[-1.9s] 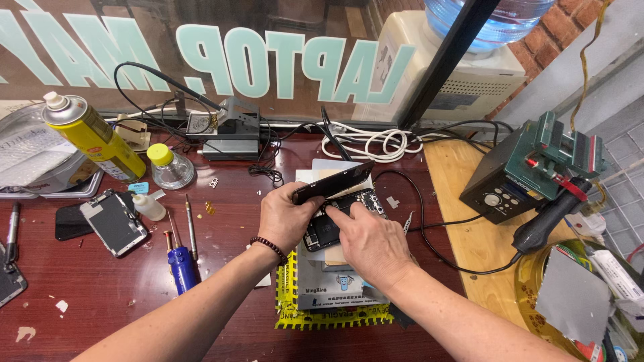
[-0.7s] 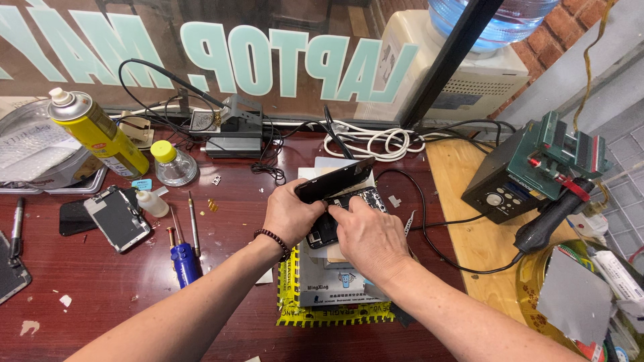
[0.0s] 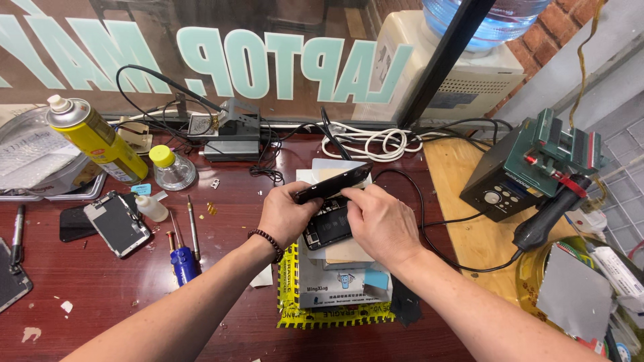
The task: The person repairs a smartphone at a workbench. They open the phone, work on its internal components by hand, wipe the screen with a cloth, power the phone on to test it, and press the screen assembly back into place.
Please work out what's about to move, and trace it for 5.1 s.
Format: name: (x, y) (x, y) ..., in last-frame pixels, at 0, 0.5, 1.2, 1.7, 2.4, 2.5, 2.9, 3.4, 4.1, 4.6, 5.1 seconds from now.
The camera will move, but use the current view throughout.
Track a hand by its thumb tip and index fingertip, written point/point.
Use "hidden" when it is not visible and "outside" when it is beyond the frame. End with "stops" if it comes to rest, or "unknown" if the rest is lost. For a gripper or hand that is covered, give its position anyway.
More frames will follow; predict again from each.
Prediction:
left hand: (320, 201)/(319, 197) (320, 199)/(318, 200) (321, 203)/(321, 197) (322, 204)/(321, 195) (319, 203)/(319, 197) (319, 203)/(318, 196) (320, 204)/(319, 195) (320, 203)/(319, 198) (320, 193)/(321, 193) (321, 207)/(322, 194) (319, 186)/(317, 188)
right hand: (351, 203)/(344, 193) (343, 208)/(336, 200) (345, 221)/(332, 204) (351, 209)/(339, 200) (351, 221)/(333, 206) (353, 211)/(341, 196) (348, 218)/(337, 207) (344, 221)/(344, 222) (394, 195)/(388, 191) (400, 204)/(399, 203) (344, 221)/(338, 212)

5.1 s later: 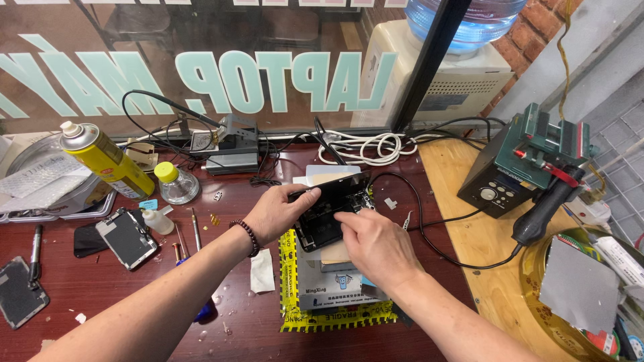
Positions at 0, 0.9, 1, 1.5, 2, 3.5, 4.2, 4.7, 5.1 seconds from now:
black smartphone: (333, 211) (335, 210) (335, 210) (339, 211) (341, 212) (344, 204) (328, 200) (333, 208) (324, 204)
left hand: (318, 193)/(318, 196) (322, 191)/(324, 199) (322, 184)/(323, 201) (318, 179)/(323, 205) (320, 179)/(322, 207) (335, 232)/(314, 186) (305, 171)/(353, 196) (310, 172)/(364, 203) (307, 171)/(348, 200)
right hand: (344, 225)/(338, 218) (352, 209)/(349, 204) (349, 214)/(345, 209) (345, 222)/(342, 216) (346, 226)/(341, 220) (355, 217)/(338, 228) (356, 189)/(346, 194) (376, 188)/(377, 149) (365, 190)/(367, 146)

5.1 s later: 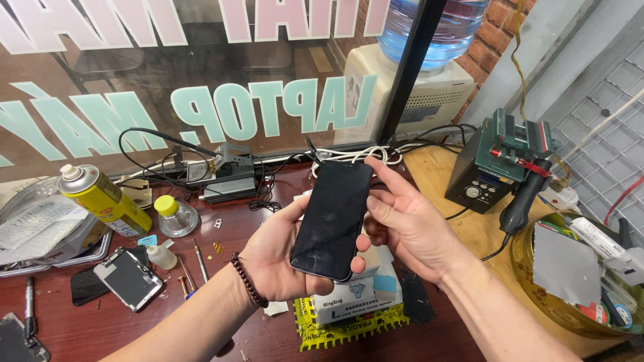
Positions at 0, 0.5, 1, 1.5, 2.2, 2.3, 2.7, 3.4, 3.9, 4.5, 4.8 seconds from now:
black smartphone: (332, 219) (328, 232) (327, 224) (323, 228) (314, 232) (312, 234) (314, 232) (315, 227) (310, 217) (314, 213) (322, 223)
left hand: (312, 190)/(358, 212) (314, 193)/(359, 222) (317, 188)/(367, 222) (316, 195)/(361, 223) (312, 204)/(357, 230) (310, 206)/(357, 231) (314, 207)/(358, 232) (312, 211)/(358, 237) (310, 210)/(354, 232) (304, 194)/(349, 219) (307, 190)/(343, 224)
right hand: (370, 201)/(364, 160) (368, 208)/(360, 173) (373, 204)/(362, 171) (369, 206)/(359, 173) (364, 213)/(356, 181) (361, 215)/(354, 183) (364, 215)/(355, 182) (363, 218)/(354, 190) (359, 215)/(349, 189) (383, 204)/(380, 178) (414, 218)/(409, 209)

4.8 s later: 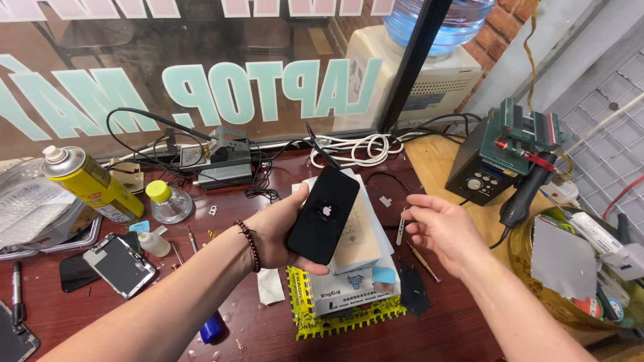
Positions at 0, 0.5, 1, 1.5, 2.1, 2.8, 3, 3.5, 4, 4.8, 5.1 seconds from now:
black smartphone: (323, 216) (349, 226) (347, 226) (347, 226) (347, 226) (347, 226) (347, 226) (347, 226) (347, 226) (347, 226) (361, 219)
small white cloth: (270, 286) (270, 286) (270, 286) (268, 278) (213, 245) outside outside outside outside (366, 214) (328, 242)
left hand: (305, 178)/(342, 213) (332, 176)/(348, 227) (276, 194)/(275, 214) (259, 280)/(252, 276) (234, 212)/(235, 208) (150, 175)/(98, 160) (148, 170)/(115, 157) (148, 170)/(114, 158) (147, 169)/(97, 150) (304, 231)/(313, 238) (298, 229)/(314, 233)
right hand: (414, 209)/(408, 199) (397, 190)/(378, 210) (391, 197)/(377, 206) (396, 174)/(386, 170) (244, 212)/(239, 202) (127, 146)/(116, 136) (123, 157)/(114, 150) (122, 157)/(113, 150) (119, 144)/(111, 135) (377, 203)/(377, 197) (311, 237)/(309, 231)

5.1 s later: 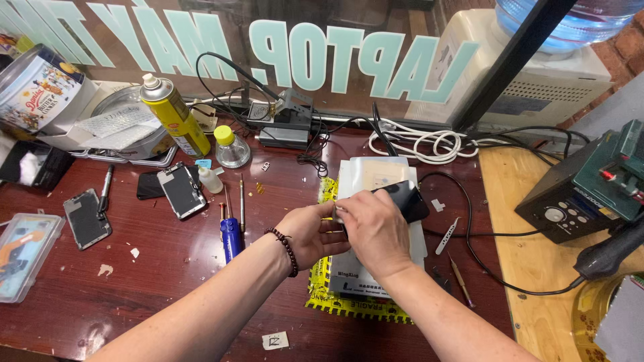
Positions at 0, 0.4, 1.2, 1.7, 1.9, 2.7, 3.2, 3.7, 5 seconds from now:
black smartphone: (390, 206) (399, 205) (379, 203) (373, 209) (368, 211) (370, 211) (373, 204) (377, 203) (356, 216)
small white cloth: (340, 209) (343, 199) (349, 215) (391, 202) (350, 197) (376, 187) (360, 212) (348, 219) (357, 192)
left hand: (334, 203)/(348, 212) (336, 209)/(342, 215) (344, 219)/(341, 221) (342, 219)/(340, 220) (340, 218)/(347, 219) (341, 217)/(347, 218) (342, 216)/(346, 218) (341, 217)/(343, 218) (347, 223)/(347, 222)
right hand: (343, 214)/(343, 208) (348, 201)/(349, 198) (363, 226)/(361, 221) (395, 208)/(394, 206) (360, 204)/(358, 202) (383, 191)/(383, 189) (369, 220)/(365, 221) (357, 228)/(356, 225) (364, 198)/(365, 196)

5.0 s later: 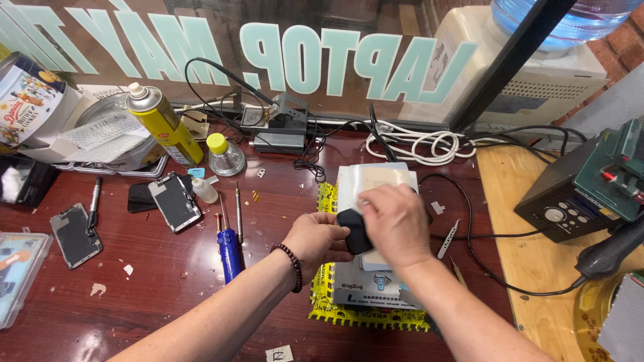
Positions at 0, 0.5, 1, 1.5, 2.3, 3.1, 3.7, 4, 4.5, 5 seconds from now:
black smartphone: (360, 227) (365, 222) (376, 210) (372, 214) (369, 203) (395, 185) stops
small white cloth: (362, 204) (354, 208) (359, 222) (474, 212) (418, 269) stops
left hand: (347, 228)/(346, 226) (331, 213)/(349, 223) (340, 215)/(342, 222) (347, 214)/(341, 216) (339, 201)/(345, 202) (353, 165)/(393, 177) (351, 166)/(392, 183) (364, 188)/(388, 194) (360, 208)/(386, 199) (360, 214)/(387, 200)
right hand: (364, 203)/(364, 201) (356, 209)/(353, 206) (360, 221)/(359, 218) (467, 205)/(464, 201) (425, 233)/(414, 246) (429, 178)/(409, 177) (438, 174)/(421, 176) (439, 175)/(423, 177) (432, 173)/(417, 175) (430, 174)/(414, 174)

